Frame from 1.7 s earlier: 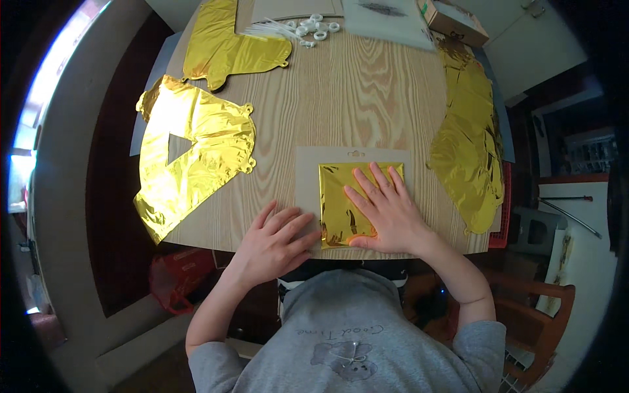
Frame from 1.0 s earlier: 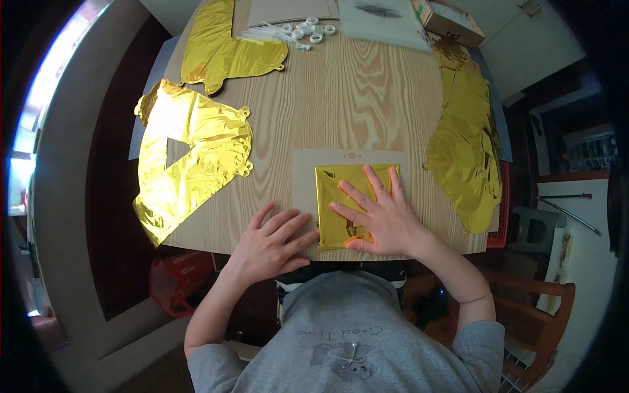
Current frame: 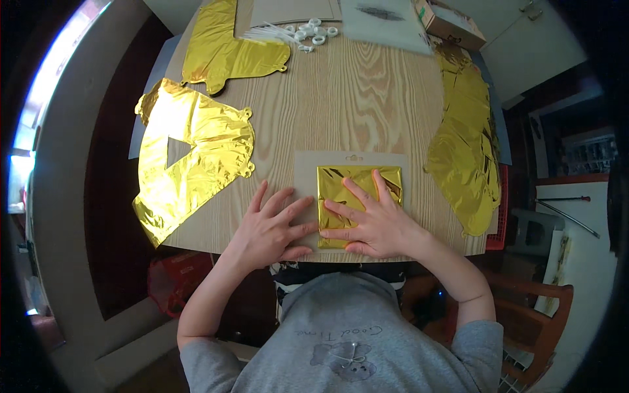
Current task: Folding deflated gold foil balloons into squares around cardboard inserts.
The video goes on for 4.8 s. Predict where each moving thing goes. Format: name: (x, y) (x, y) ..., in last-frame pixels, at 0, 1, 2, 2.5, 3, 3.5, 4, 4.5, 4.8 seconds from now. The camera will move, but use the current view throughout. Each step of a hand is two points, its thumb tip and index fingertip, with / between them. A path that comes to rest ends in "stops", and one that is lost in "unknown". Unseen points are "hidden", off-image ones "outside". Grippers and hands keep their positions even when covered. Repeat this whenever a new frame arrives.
right hand: (345, 253)/(323, 232) (345, 257)/(325, 241) (346, 258)/(323, 243) (344, 258)/(324, 242) (344, 260)/(323, 244) (343, 259)/(323, 243) (343, 260)/(324, 243) (345, 259)/(322, 230) (358, 269)/(340, 226)

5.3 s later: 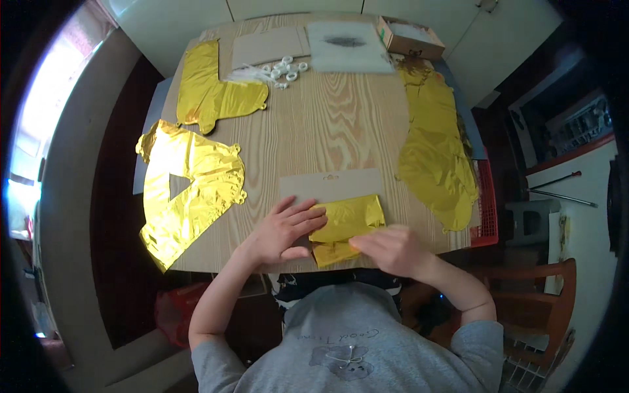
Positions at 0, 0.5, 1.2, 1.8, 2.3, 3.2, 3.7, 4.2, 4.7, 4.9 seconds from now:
long gold foil balloon: (346, 228) (333, 186) (292, 205) (296, 202) (298, 212) (328, 175) (322, 153) (318, 155) (337, 184) (337, 184)
left hand: (315, 259)/(321, 217) (302, 192)/(298, 176) (307, 206)/(296, 175) (303, 207)/(286, 172) (287, 247)/(274, 224) (295, 165)/(304, 146) (291, 130)/(290, 110) (271, 165)/(273, 144) (326, 201)/(338, 176) (303, 191)/(305, 163)
right hand: (366, 251)/(355, 245) (342, 142)/(338, 135) (318, 201)/(318, 158) (333, 188)/(333, 170) (325, 181)/(314, 167) (366, 174)/(368, 165) (353, 167)/(355, 158) (365, 183)/(364, 178) (382, 211)/(378, 207) (383, 213)/(379, 207)

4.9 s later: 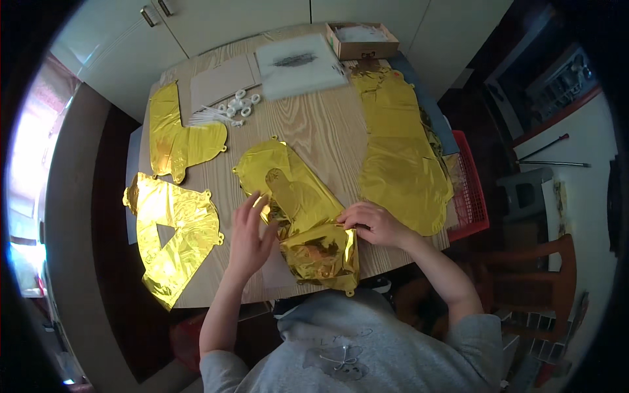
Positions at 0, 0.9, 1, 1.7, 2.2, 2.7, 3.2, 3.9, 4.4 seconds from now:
long gold foil balloon: (303, 211) (301, 224) (299, 231) (303, 236) (297, 203) (303, 202) stops
left hand: (272, 225)/(268, 199) (290, 259)/(298, 240) (294, 261)/(304, 241) (297, 245)/(302, 224) (290, 207)/(299, 187) (286, 191)/(297, 173) (286, 191)/(295, 172) (328, 233)/(326, 198) (329, 235)/(326, 197)
right hand: (353, 229)/(347, 226) (354, 230)/(350, 226) (354, 234)/(351, 230) (353, 241)/(350, 239) (343, 205)/(331, 187) (350, 214)/(339, 194) (360, 238)/(352, 219) (360, 201)/(350, 189) (358, 203)/(347, 194)

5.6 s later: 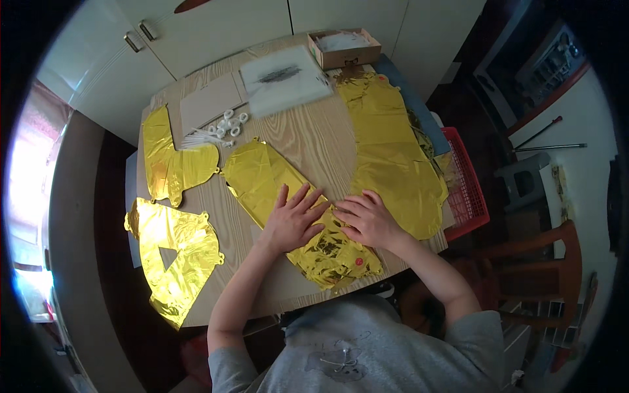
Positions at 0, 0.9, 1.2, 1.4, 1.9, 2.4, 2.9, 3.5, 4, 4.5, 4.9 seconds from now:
right hand: (344, 229)/(338, 213) (342, 200)/(342, 194) (332, 204)/(337, 189) (332, 206)/(336, 187) (338, 210)/(331, 184) (343, 216)/(338, 189) (339, 207)/(335, 188) (335, 234)/(322, 219) stops

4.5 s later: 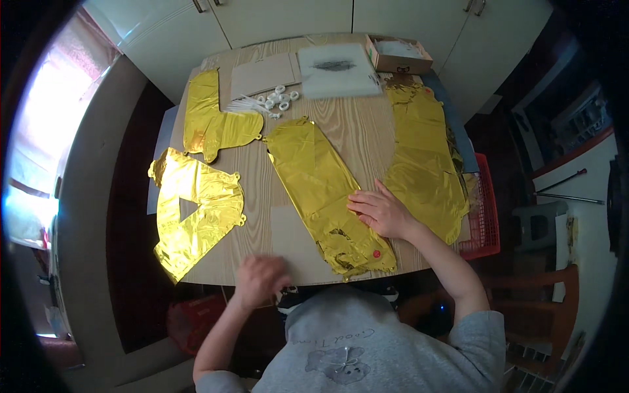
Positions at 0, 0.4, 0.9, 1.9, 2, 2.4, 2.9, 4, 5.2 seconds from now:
long gold foil balloon: (325, 197) (325, 198) (323, 204) (334, 233) (334, 233) (334, 233) (334, 233) (329, 234) (317, 208)
cardboard insert with FALL print on one side: (302, 246) (307, 258) (246, 266) (315, 189) (317, 189) (316, 188) (315, 188) (315, 189) (320, 201)
left hand: (286, 281)/(282, 262) (288, 247)/(277, 219) (195, 283)/(199, 284) (259, 177)/(258, 162) (269, 182)/(268, 162) (312, 221)/(326, 207) (315, 225)/(327, 208) (309, 217)/(323, 205) (269, 234)/(270, 216)
right hand: (360, 218)/(351, 205) (360, 219)/(351, 207) (359, 228)/(351, 216) (363, 244)/(359, 223) (363, 244)/(359, 223) (364, 244)/(358, 223) (364, 246)/(359, 224) (367, 255)/(359, 246) (326, 185)/(327, 176)

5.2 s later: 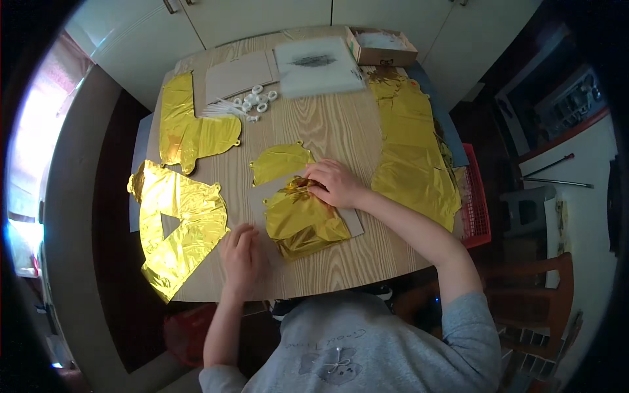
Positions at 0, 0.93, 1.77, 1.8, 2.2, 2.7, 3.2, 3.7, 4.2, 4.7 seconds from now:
long gold foil balloon: (303, 214) (295, 210) (296, 209) (296, 208) (297, 209) (296, 208) (296, 207) (295, 206) (287, 183) (287, 183)
cardboard insert with FALL print on one side: (306, 206) (300, 214) (300, 216) (300, 216) (300, 216) (301, 213) (305, 207) (341, 70) (312, 238) (304, 238)
left hand: (255, 246)/(254, 228) (343, 276)/(332, 241) (348, 274)/(333, 239) stops
right hand: (310, 189)/(310, 180) (309, 193)/(310, 177) (302, 238)/(283, 227) (301, 235)/(282, 224) (290, 199)/(275, 181) (324, 174)/(323, 162) (327, 165)/(330, 163) (418, 97)/(417, 91) (367, 260)/(360, 255) (339, 212)/(331, 201)

